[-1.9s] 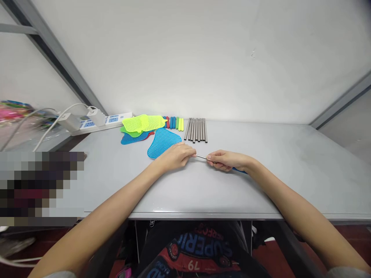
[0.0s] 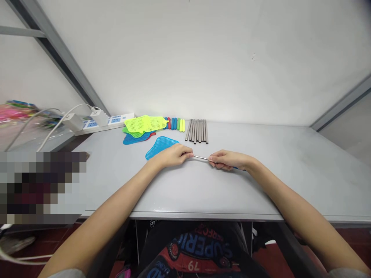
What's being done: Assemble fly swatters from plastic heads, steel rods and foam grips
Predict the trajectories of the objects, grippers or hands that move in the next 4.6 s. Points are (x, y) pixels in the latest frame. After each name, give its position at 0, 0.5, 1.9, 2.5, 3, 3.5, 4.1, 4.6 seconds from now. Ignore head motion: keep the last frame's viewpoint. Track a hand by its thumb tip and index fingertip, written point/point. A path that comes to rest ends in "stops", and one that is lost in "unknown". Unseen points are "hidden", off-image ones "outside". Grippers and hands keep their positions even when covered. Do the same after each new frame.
blue fly swatter with telescopic steel rod: (162, 147) (162, 145) (158, 148) (155, 148) (155, 144) (154, 142) (153, 139) (151, 139)
left hand: (193, 155)/(188, 161) (193, 155)/(189, 161) (204, 164)/(199, 167) (199, 164)/(196, 167) (196, 160)/(194, 163) (197, 158)/(193, 163) (196, 156)/(191, 161) (195, 155)/(189, 160)
right hand: (209, 159)/(216, 167) (209, 159)/(216, 167) (206, 163)/(211, 172) (203, 164)/(211, 171) (203, 161)/(212, 169) stops

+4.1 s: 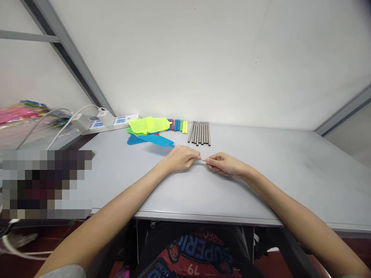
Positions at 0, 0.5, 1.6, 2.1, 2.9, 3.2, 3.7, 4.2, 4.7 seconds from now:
blue fly swatter with telescopic steel rod: (157, 140) (155, 139) (153, 141) (152, 144) (140, 162) (140, 159) (143, 154) (139, 153) (140, 152)
left hand: (198, 158)/(194, 163) (198, 157)/(191, 162) (197, 157)/(191, 161) (199, 160)/(195, 162) (204, 173)/(199, 175) (200, 173)/(200, 176) (205, 169)/(198, 169) (203, 170)/(195, 171) (205, 170)/(194, 171)
right hand: (205, 160)/(214, 169) (206, 160)/(214, 169) (209, 160)/(213, 171) (215, 163)/(214, 169) (209, 171)/(213, 178) (209, 172)/(214, 180) (212, 169)/(213, 175) (207, 170)/(208, 178) (206, 168)/(212, 176)

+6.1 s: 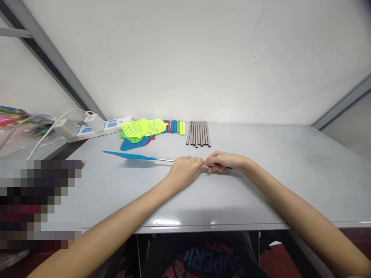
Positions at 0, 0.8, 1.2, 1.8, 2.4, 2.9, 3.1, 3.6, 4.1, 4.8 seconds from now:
blue fly swatter with telescopic steel rod: (130, 156) (133, 152) (131, 149) (128, 149) (124, 157) (120, 151) (121, 148) (119, 149) (117, 146) (120, 152)
left hand: (207, 168)/(198, 168) (212, 168)/(193, 169) (210, 168)/(189, 168) (204, 166)/(184, 167) (209, 171)/(196, 171) (208, 168)/(193, 170) (207, 167)/(191, 168) (205, 166)/(188, 166) (201, 165)/(183, 165) (202, 167)/(187, 170)
right hand: (207, 166)/(212, 173) (208, 164)/(218, 172) (208, 165)/(219, 171) (210, 165)/(222, 172) (210, 168)/(221, 176) (208, 166)/(219, 174) (208, 165)/(220, 173) (211, 166)/(223, 172) (212, 165)/(223, 172) (211, 166)/(222, 174)

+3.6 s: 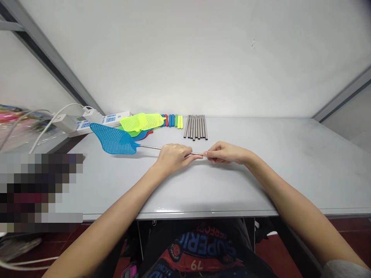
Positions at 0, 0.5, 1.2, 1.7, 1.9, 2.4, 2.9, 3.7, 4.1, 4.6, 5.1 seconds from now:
blue fly swatter with telescopic steel rod: (115, 141) (112, 138) (116, 144) (114, 155) (111, 155) (104, 148) (117, 130) (110, 127) (106, 127) (104, 127) (116, 132)
left hand: (200, 157)/(184, 158) (196, 156)/(179, 157) (197, 158)/(183, 161) (196, 161)/(189, 165) (197, 161)/(192, 165) (198, 163)/(195, 165) (197, 159)/(188, 159) (192, 150)/(182, 153) (191, 150)/(182, 152) (187, 150)/(177, 152) (198, 157)/(191, 156)
right hand: (205, 157)/(217, 162) (206, 155)/(218, 162) (206, 156)/(216, 165) (203, 161)/(205, 167) (204, 161)/(206, 168) (209, 166)/(213, 168) (203, 161)/(210, 164) (202, 153)/(212, 159) (204, 153)/(213, 159) (204, 155)/(214, 161) (202, 155)/(211, 163)

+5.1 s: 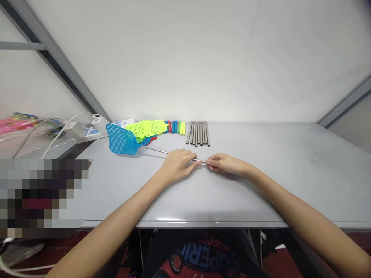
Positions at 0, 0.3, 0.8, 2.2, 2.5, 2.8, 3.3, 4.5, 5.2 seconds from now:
blue fly swatter with telescopic steel rod: (122, 140) (115, 147) (111, 142) (98, 154) (103, 146) (102, 146) (98, 147) (95, 147) (100, 152)
left hand: (201, 164)/(194, 162) (199, 166)/(198, 169) (197, 161)/(190, 167) (200, 168)/(197, 171) (198, 164)/(195, 168) (198, 161)/(191, 169) (196, 159)/(187, 168) (198, 164)/(196, 163) (197, 171)/(200, 174)
right hand: (205, 162)/(214, 170) (204, 165)/(212, 174) (204, 163)/(212, 171) (206, 166)/(208, 175) (204, 166)/(207, 175) (204, 165)/(208, 174) (207, 165)/(212, 175) (211, 162)/(208, 170) (205, 169)/(207, 177)

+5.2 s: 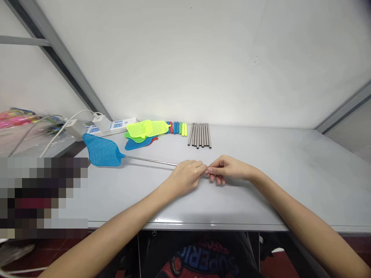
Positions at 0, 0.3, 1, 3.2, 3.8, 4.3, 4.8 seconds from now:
blue fly swatter with telescopic steel rod: (103, 151) (96, 142) (97, 140) (82, 155) (87, 159) (84, 159) (82, 151)
left hand: (199, 172)/(202, 176) (195, 169)/(197, 171) (197, 165)/(192, 170) (203, 169)/(201, 168) (203, 169)/(200, 167) (203, 167)/(199, 168) (205, 170)/(200, 169)
right hand: (208, 171)/(208, 179) (207, 168)/(216, 178) (209, 167)/(223, 173) unknown

